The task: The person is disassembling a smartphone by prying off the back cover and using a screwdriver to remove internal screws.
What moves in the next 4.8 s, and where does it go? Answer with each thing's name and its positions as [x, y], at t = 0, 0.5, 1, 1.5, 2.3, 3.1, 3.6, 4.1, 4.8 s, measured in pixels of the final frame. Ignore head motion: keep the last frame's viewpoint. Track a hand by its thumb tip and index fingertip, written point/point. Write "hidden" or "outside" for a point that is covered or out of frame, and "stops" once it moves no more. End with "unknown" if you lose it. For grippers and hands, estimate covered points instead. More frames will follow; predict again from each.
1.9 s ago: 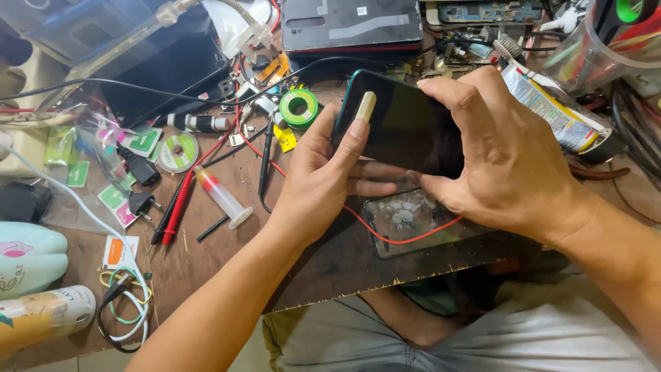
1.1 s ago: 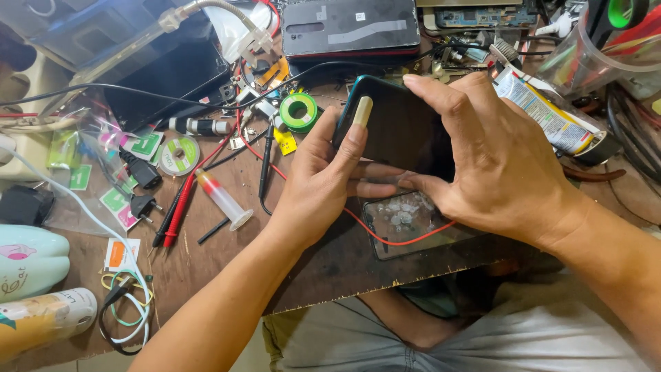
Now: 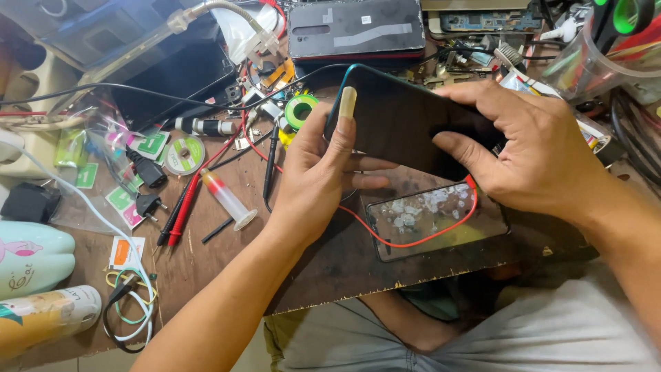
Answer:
teal smartphone: [411, 124] [376, 132] [363, 124] [367, 130] [362, 126] [359, 127] [359, 128] [351, 123] [360, 128]
left hand: [351, 120]/[359, 116] [352, 135]/[354, 91] [361, 128]/[349, 83] [381, 148]/[355, 84] [378, 138]/[353, 76] [387, 142]/[352, 76] [359, 125]/[347, 82] [344, 124]/[330, 83] [363, 127]/[348, 82]
right hand: [441, 140]/[442, 94] [408, 141]/[384, 133] [401, 163]/[405, 116] [403, 173]/[417, 92] [419, 169]/[412, 127] [406, 177]/[416, 154] [412, 153]/[424, 152] [395, 149]/[408, 147] [407, 146]/[428, 143]

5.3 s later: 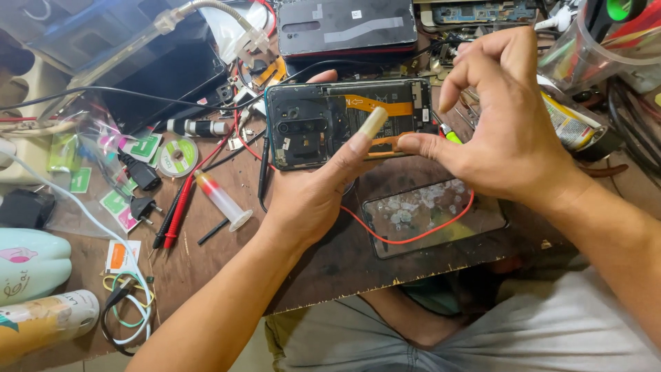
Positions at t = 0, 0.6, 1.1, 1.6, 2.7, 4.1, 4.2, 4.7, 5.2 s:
teal smartphone: [348, 124] [351, 125] [352, 127] [357, 133] [352, 130] [362, 135] stops
teal phone back cover: [347, 26] [347, 26] [347, 26] [347, 26] [347, 26] [400, 17] [411, 41] [377, 120] [365, 128]
left hand: [366, 134]/[334, 76] [360, 134]/[333, 82] [364, 137]/[336, 84] [370, 143]/[347, 87] [338, 122]/[350, 92] [339, 122]/[357, 85] [341, 127]/[357, 90] [373, 155]/[374, 111] [367, 131]/[368, 102]
right hand: [397, 145]/[451, 103] [450, 100]/[450, 82] [412, 151]/[422, 91] [410, 159]/[428, 102] [440, 81]/[437, 73] outside [499, 3]/[491, 2] [438, 91]/[429, 87] [428, 98]/[423, 95]

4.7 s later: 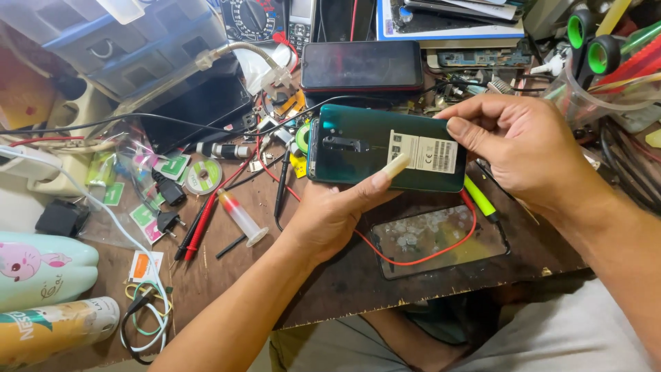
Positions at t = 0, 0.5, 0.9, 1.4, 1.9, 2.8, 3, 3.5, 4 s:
teal smartphone: [376, 157] [376, 158] [376, 156] [375, 157] [372, 157] [407, 140] [398, 141] [401, 142] [393, 154]
teal phone back cover: [390, 148] [380, 154] [376, 155] [375, 156] [372, 156] hidden hidden hidden [391, 146]
left hand: [387, 179]/[387, 140] [382, 157]/[383, 132] [376, 160]/[365, 120] [374, 156]/[362, 120] [364, 153]/[359, 119] [363, 147]/[360, 137] [356, 143]/[322, 127] [356, 148]/[317, 131] [342, 169]/[346, 141]
right hand: [445, 124]/[437, 120] [437, 130]/[432, 127] [418, 159]/[417, 122] [394, 204]/[391, 138] [400, 209]/[388, 138] [457, 135]/[454, 130] [446, 143]/[456, 127] [450, 141]/[450, 125] [446, 162]/[456, 148]

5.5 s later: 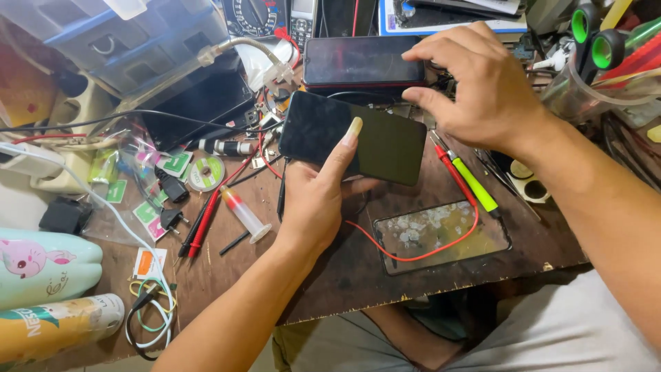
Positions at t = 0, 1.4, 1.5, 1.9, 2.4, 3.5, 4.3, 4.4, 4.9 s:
teal smartphone: [353, 138] [352, 141] [349, 141] [327, 125] [337, 126] [367, 120] [375, 51] [375, 53] [368, 62]
red smartphone: [365, 62] [370, 37] [383, 30] [466, 183] [407, 222] [401, 220] [413, 220] stops
left hand: [356, 133]/[370, 124] [354, 131]/[369, 132] [353, 131]/[367, 128] [325, 121]/[334, 106] [336, 123]/[340, 103] [356, 127]/[369, 107] [427, 257]/[431, 182] [425, 266]/[434, 190] [428, 255]/[436, 191]
right hand: [407, 93]/[409, 58] [380, 85]/[387, 12] [396, 83]/[405, 3] [487, 231]/[461, 141] [416, 263]/[405, 189] [418, 125]/[412, 100] [420, 30]/[430, 22] [419, 31]/[437, 27] [409, 49]/[431, 40]

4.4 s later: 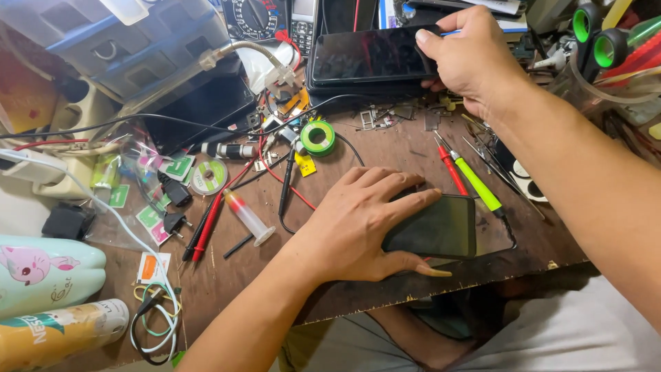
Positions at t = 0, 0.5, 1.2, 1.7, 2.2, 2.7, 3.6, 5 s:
red smartphone: [418, 224] [422, 221] [412, 192] [430, 191] [432, 177] [420, 184] [406, 171] [379, 162]
left hand: [432, 270]/[439, 193] [434, 259]/[441, 194] [429, 230]/[425, 164] [422, 224]/[426, 170] [413, 201]/[416, 162] [413, 176]/[407, 187] [422, 210]/[392, 119] [389, 150]/[360, 142]
right hand: [420, 32]/[438, 28] [410, 51]/[432, 42] [461, 109]/[464, 80] [471, 191]/[447, 174] [492, 171]/[482, 157] [460, 212]/[476, 130] [442, 235]/[435, 142] [464, 210]/[436, 177]

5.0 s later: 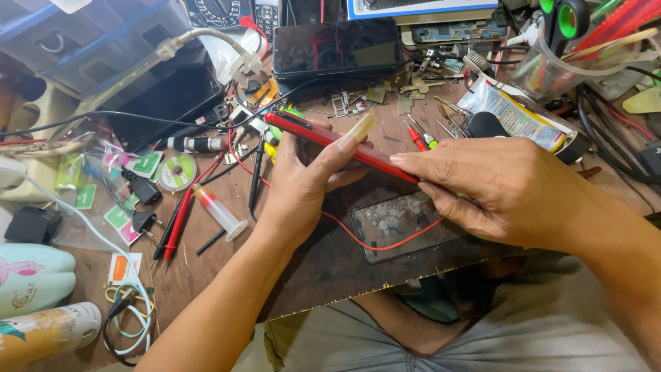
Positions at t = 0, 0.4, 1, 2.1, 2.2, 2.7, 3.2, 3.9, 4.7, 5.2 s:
red smartphone: [346, 150] [337, 153] [333, 159] [325, 156] [327, 157] [338, 165] [338, 170] [344, 166] [350, 168] [351, 163]
left hand: [354, 136]/[329, 130] [360, 151]/[329, 132] [373, 172]/[326, 140] [319, 145]/[343, 118] [321, 146]/[346, 118] [332, 152]/[357, 143] [336, 156]/[366, 132] [363, 182]/[341, 127] [374, 199]/[351, 127] [374, 191]/[354, 120]
right hand: [434, 195]/[403, 162] [418, 209]/[388, 178] [417, 213]/[392, 183] [410, 200]/[385, 173] [413, 203]/[384, 175] [413, 204]/[380, 185] [404, 224]/[380, 191] [403, 225]/[397, 161] [399, 221]/[364, 159] [409, 197]/[373, 152]

